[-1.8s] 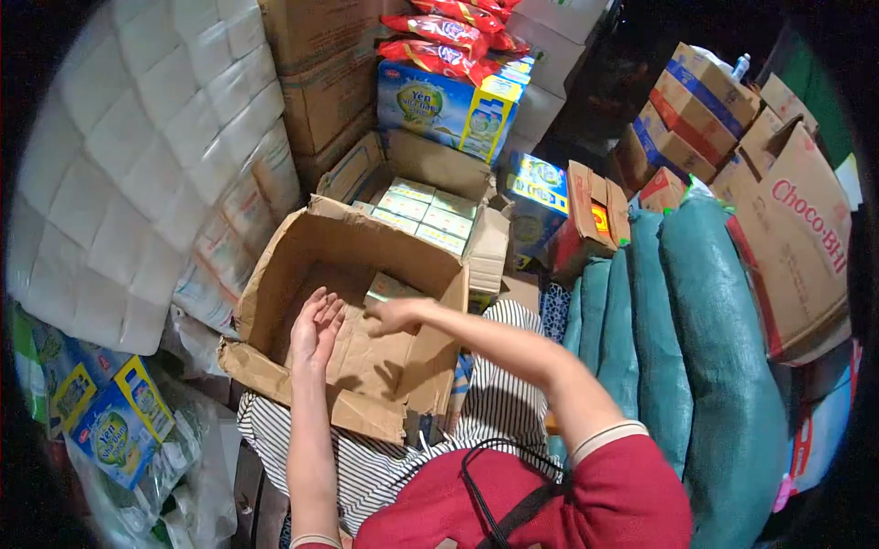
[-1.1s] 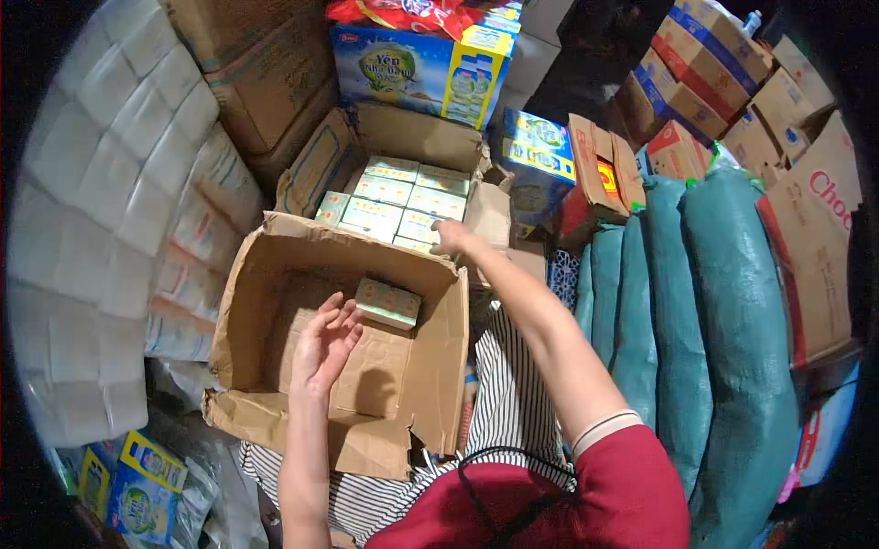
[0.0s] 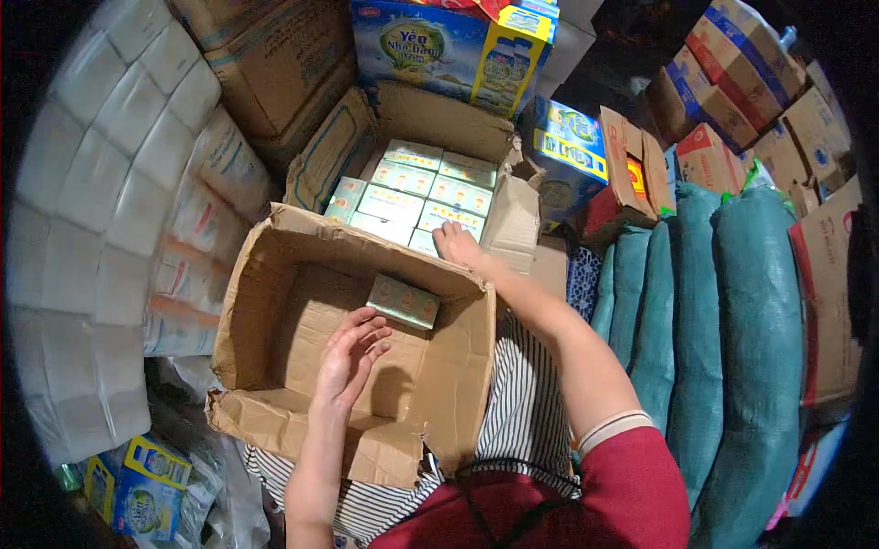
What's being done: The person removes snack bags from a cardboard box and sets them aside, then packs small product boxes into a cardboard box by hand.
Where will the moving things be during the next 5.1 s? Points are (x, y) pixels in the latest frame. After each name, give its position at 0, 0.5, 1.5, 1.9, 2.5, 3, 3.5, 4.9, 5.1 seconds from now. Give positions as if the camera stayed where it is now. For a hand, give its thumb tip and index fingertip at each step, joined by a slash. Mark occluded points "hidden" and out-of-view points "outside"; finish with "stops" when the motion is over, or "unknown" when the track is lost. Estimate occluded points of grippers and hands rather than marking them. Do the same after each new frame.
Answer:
small pale green product box: (430, 246) (430, 246) (451, 216) (368, 397) (379, 352) (375, 343) (376, 348) (397, 340) (397, 340)
left hand: (364, 327)/(371, 310) (366, 328)/(371, 313) (358, 335)/(362, 321) (316, 350)/(320, 330) (308, 348)/(306, 332) (317, 354)/(313, 338) (329, 355)/(324, 338) (421, 250)/(412, 209) (425, 252)/(406, 230)
right hand: (442, 244)/(441, 235) (443, 243)/(440, 233) (465, 223)/(471, 173) (428, 356)/(424, 262) (392, 345)/(388, 309) (382, 336)/(382, 315) (385, 340)/(363, 301) (450, 251)/(458, 220) (451, 245)/(459, 212)

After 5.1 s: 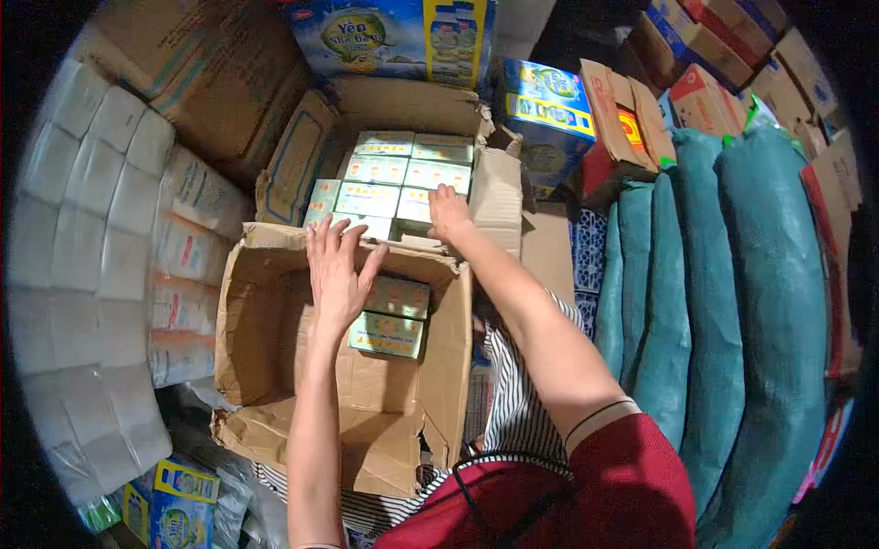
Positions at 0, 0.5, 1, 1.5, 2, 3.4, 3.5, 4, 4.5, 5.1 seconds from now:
small pale green product box: (420, 207) (422, 209) (423, 211) (417, 218) (400, 185) (363, 400) (379, 388) (386, 395) (391, 383) (391, 383)
left hand: (383, 250)/(362, 231) (383, 260)/(358, 254) (382, 267)/(359, 259) (381, 266)/(359, 259) (383, 283)/(333, 234) (361, 392)/(355, 383) (372, 388)/(366, 381) (370, 396)/(373, 401) (355, 336)/(339, 335) (369, 312)/(336, 298)
right hand: (433, 230)/(436, 195) (442, 223)/(441, 195) (443, 212)/(443, 194) (439, 232)/(439, 198) (440, 210)/(461, 134) (380, 357)/(377, 326) (379, 355)/(377, 324) (379, 367)/(378, 338) (403, 336)/(397, 319) (448, 296)/(463, 254)

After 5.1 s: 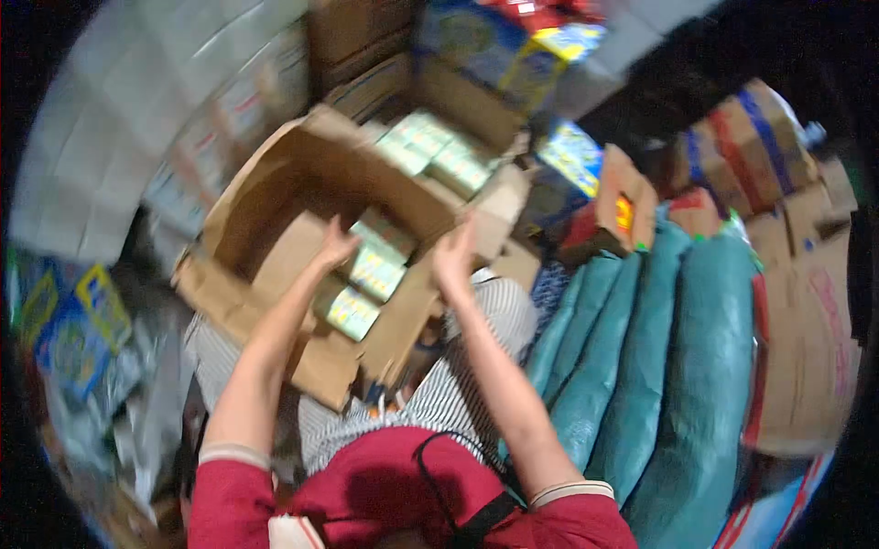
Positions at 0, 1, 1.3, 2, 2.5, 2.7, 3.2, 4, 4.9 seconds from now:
small pale green product box: (459, 169) (459, 169) (459, 169) (459, 169) (459, 169) (459, 169) (459, 169) (455, 167) (511, 134)
left hand: (361, 237)/(336, 216) (338, 305)/(325, 284) (339, 293)/(322, 279) (338, 290)/(336, 265) (362, 306)/(368, 294) (365, 304)/(371, 293) (361, 302)/(388, 279) (425, 171)/(421, 175) (426, 146)/(410, 128)
right hand: (447, 237)/(471, 213) (438, 229)/(470, 205) (437, 229)/(470, 207) (442, 232)/(474, 208) (440, 231)/(474, 209) (441, 233)/(472, 210) (443, 228)/(471, 208) (470, 182)/(477, 166) (522, 158)/(525, 145)

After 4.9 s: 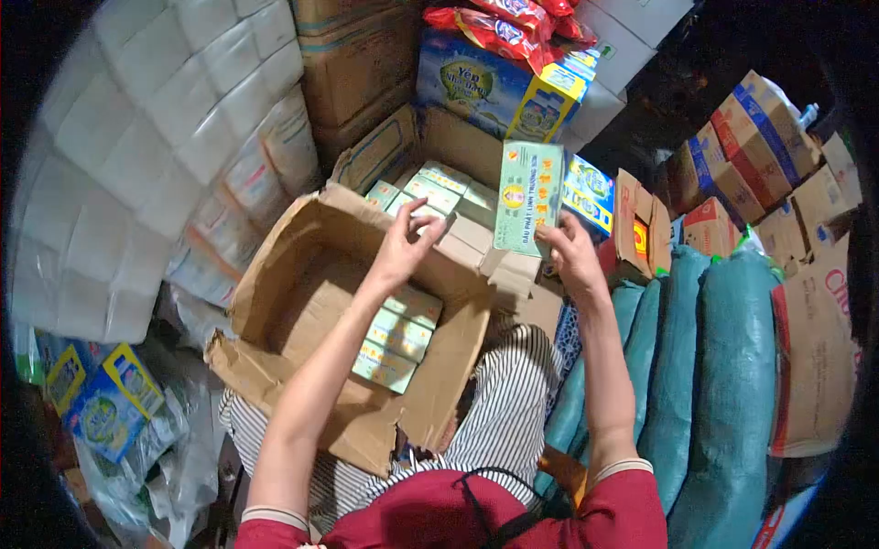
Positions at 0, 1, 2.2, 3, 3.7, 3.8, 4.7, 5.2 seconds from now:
small pale green product box: (529, 198) (352, 379) (353, 391) (362, 393) (369, 392) stops
left hand: (446, 225)/(426, 202) (329, 363)/(318, 339) (331, 374)/(324, 354) (359, 373)/(339, 363) (368, 359)/(351, 353) (368, 362)/(351, 354) (428, 236)/(416, 237) (427, 243)/(415, 241)
right hand: (542, 228)/(544, 209) (362, 405)/(366, 367) (377, 393)/(377, 387) (437, 308)/(453, 274) (459, 312)/(500, 278) (458, 312)/(499, 277) (435, 254)/(448, 217) (425, 257)/(428, 227)

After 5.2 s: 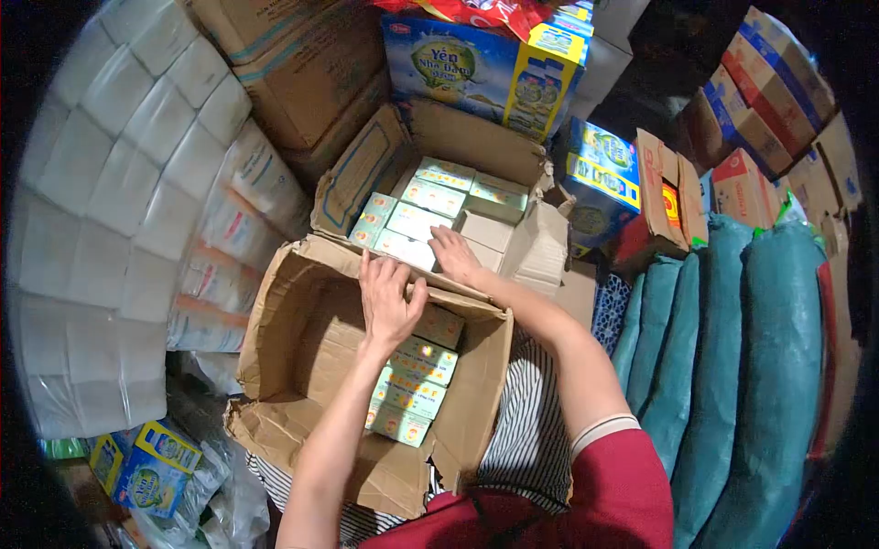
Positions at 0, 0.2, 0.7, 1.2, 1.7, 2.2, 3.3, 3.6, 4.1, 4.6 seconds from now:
small pale green product box: (407, 250) (407, 253) (444, 267) (512, 247) (353, 385) (338, 323) (363, 300) (353, 299) stops
left hand: (422, 279)/(409, 278) (422, 277)/(410, 277) (422, 278)/(409, 273) (424, 286)/(412, 261) (355, 347)/(312, 311) (331, 309)/(311, 319) (360, 315)/(356, 312) (350, 279)/(306, 255) (411, 307)/(403, 276) (409, 306)/(403, 284)
right hand: (435, 272)/(433, 239) (434, 271)/(432, 242) (470, 268)/(465, 259) (529, 268)/(551, 221) (395, 395)/(414, 334) (415, 403)/(407, 349) unknown

